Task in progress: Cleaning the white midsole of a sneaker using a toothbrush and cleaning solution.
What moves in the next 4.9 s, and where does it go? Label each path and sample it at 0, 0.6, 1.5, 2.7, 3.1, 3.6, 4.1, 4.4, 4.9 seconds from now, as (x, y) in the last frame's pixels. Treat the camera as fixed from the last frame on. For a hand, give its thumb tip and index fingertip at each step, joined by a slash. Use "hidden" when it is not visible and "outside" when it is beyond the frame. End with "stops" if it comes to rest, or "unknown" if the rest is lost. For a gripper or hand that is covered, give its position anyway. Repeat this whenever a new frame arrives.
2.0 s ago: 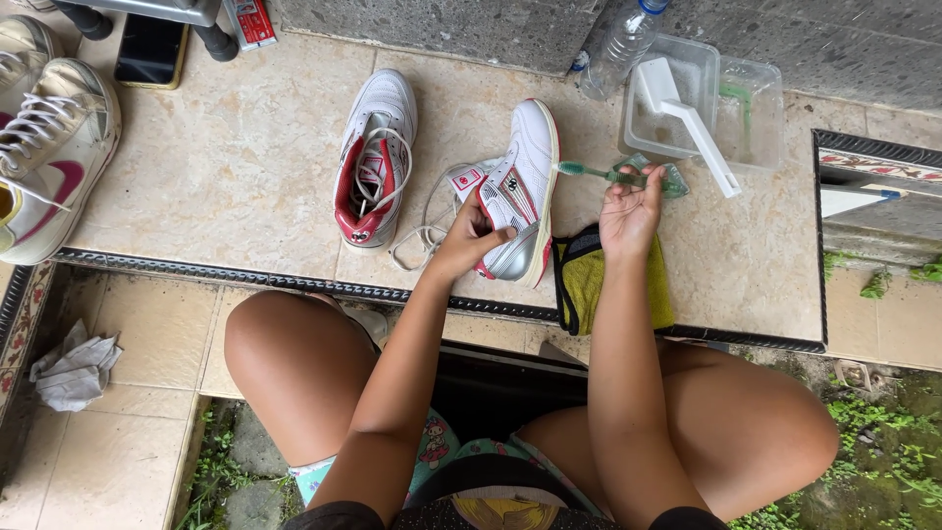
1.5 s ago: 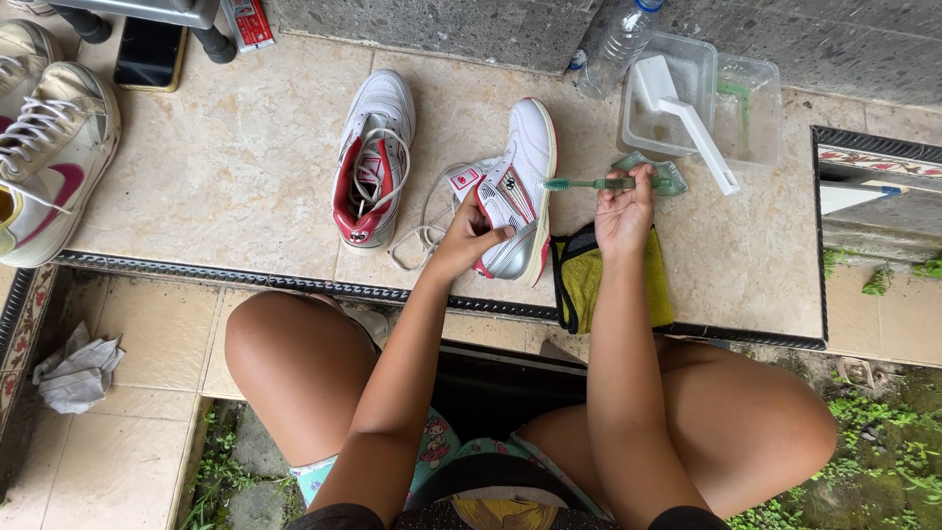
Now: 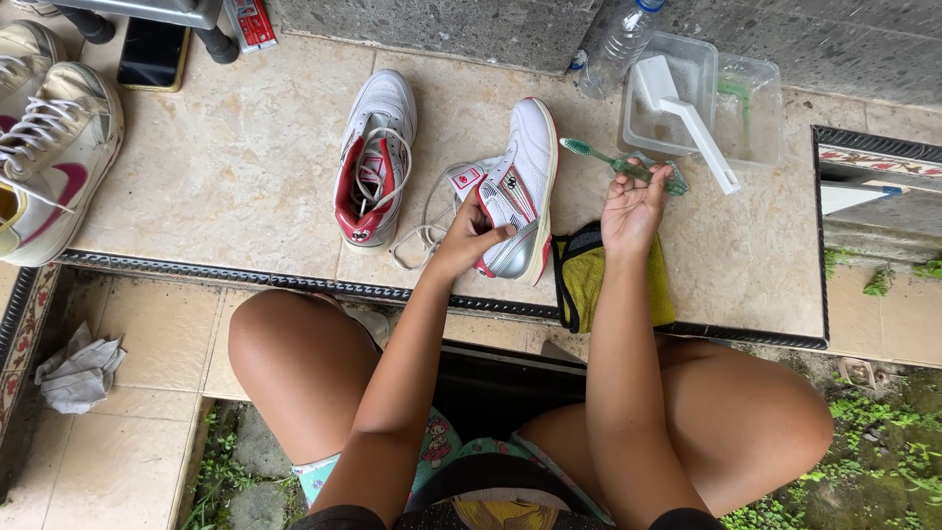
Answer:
green toothbrush: (621, 165) (606, 188) (613, 180) (606, 187) (619, 173) (609, 184) (610, 174) (611, 168) (593, 193)
right hand: (673, 170)/(653, 171) (657, 165)/(641, 176) (666, 168)/(652, 176) (658, 164)/(642, 175) (669, 167)/(648, 172) (651, 162)/(635, 172) (657, 162)/(638, 166) (652, 162)/(632, 165) (630, 159)/(614, 173)

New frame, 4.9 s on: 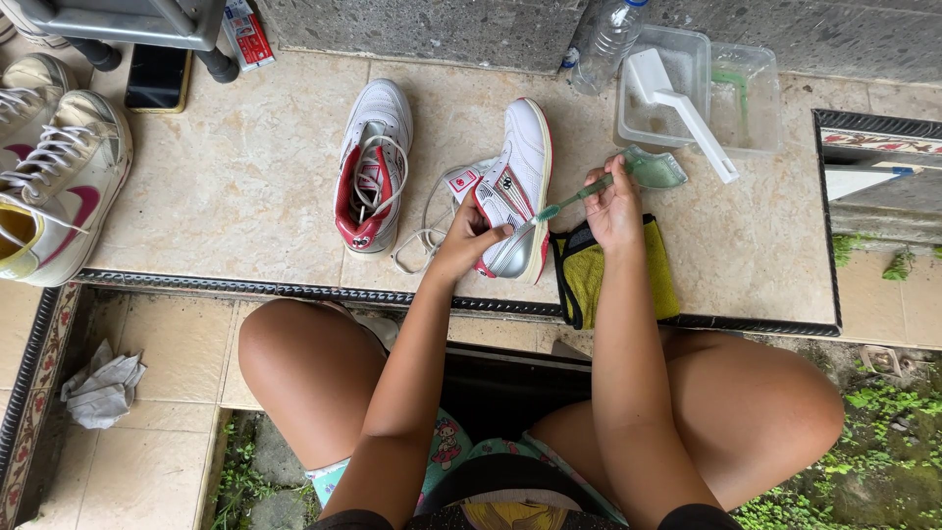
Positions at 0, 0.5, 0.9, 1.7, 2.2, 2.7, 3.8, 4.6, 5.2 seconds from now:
green toothbrush: (590, 190) (608, 162) (592, 194) (602, 188) (628, 187) (596, 208) (604, 190) (604, 196) (609, 198)
right hand: (626, 154)/(610, 168) (654, 157)/(635, 163) (625, 157)/(615, 169) (637, 158)/(628, 169) (664, 167)/(657, 180) (626, 163)/(622, 184) (652, 154)/(632, 176) (653, 158)/(635, 180) (661, 160)/(641, 182)

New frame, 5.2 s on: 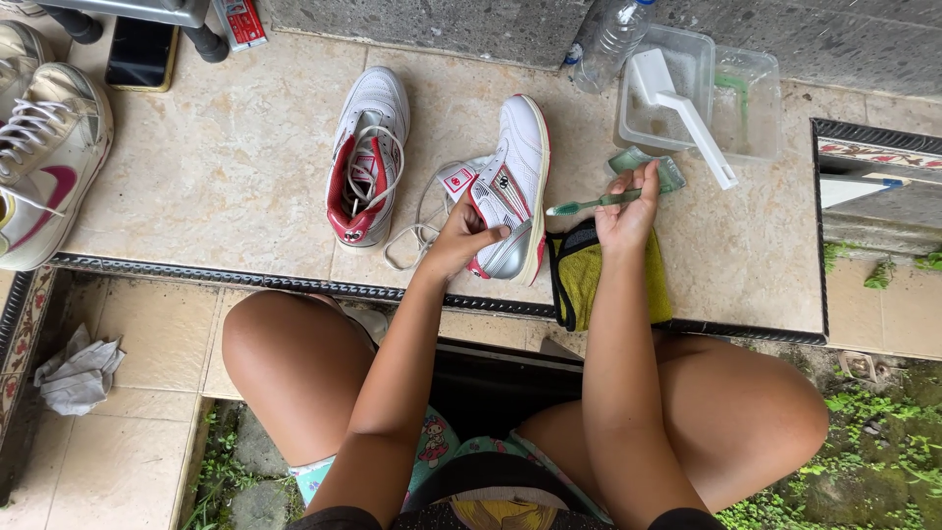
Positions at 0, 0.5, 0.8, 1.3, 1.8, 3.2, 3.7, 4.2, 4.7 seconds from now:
green toothbrush: (606, 200) (608, 192) (612, 177) (602, 201) (609, 175) (604, 198) (607, 187) (603, 200) (603, 189)

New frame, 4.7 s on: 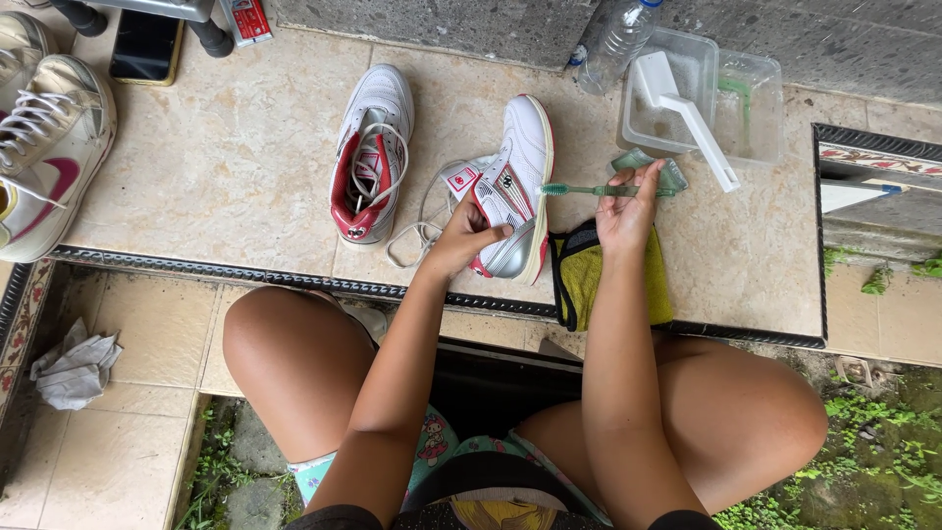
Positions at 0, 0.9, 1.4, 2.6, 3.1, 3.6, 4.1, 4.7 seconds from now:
white sneaker with red trim: (514, 188) (514, 188) (514, 190) (514, 190) (514, 189) (514, 191) (508, 166) (505, 165)
green toothbrush: (606, 190) (608, 191) (609, 198) (657, 198) (675, 211) (675, 209) (609, 207) (596, 217)
left hand: (511, 232)/(501, 192) (511, 232)/(501, 192) (511, 232)/(500, 193) (510, 233)/(499, 193) (510, 233)/(499, 191) (500, 232)/(492, 196) (499, 202)/(490, 176) (511, 217)/(489, 182)
right hand: (666, 163)/(639, 182) (669, 167)/(639, 185) (669, 168)/(639, 188) (718, 216)/(692, 213) (735, 222)/(712, 219) (731, 223)/(713, 220) (664, 173)/(643, 200) (651, 167)/(634, 197)

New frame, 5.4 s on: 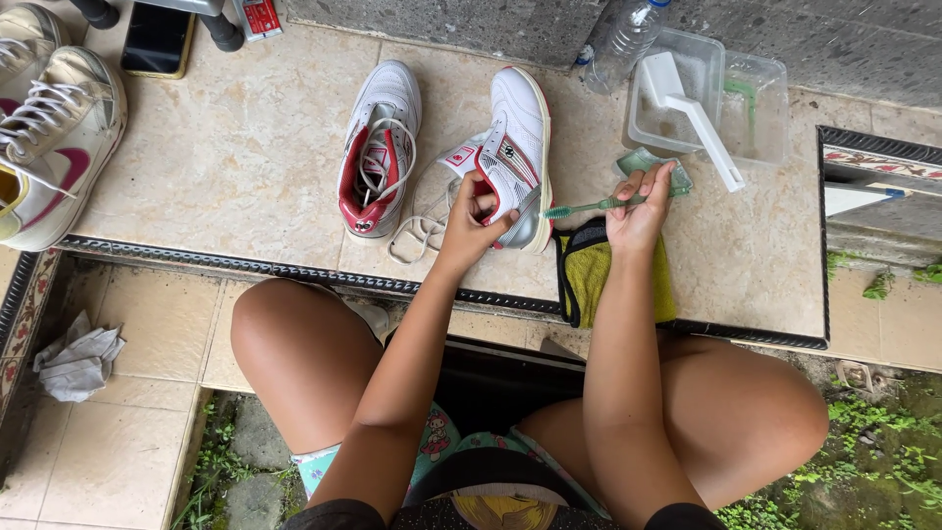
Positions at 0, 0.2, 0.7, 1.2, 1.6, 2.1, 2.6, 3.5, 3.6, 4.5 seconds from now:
green toothbrush: (612, 203) (596, 220) (615, 192) (589, 223) (615, 193) (586, 225) (609, 200) (611, 196) (612, 202) (606, 206)
right hand: (678, 167)/(648, 191) (657, 165)/(633, 197) (684, 164)/(652, 188) (642, 167)/(624, 200) (679, 166)/(649, 189) (631, 168)/(619, 202) (668, 162)/(644, 191) (673, 161)/(646, 187) (673, 163)/(645, 191) (664, 165)/(639, 196)

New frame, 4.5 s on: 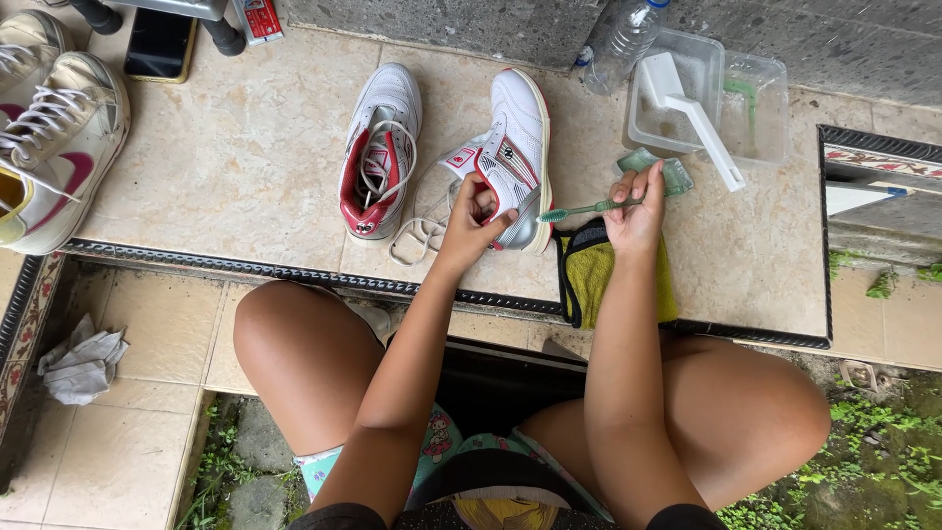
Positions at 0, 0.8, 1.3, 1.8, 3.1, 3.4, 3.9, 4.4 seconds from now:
green toothbrush: (606, 206) (612, 199) (592, 221) (611, 202) (588, 222) (614, 194) (604, 211) (617, 195)
right hand: (665, 165)/(640, 195) (674, 164)/(644, 186) (651, 168)/(625, 196) (676, 167)/(645, 191) (638, 167)/(619, 201) (676, 162)/(647, 186) (664, 163)/(640, 194) (673, 163)/(649, 186)

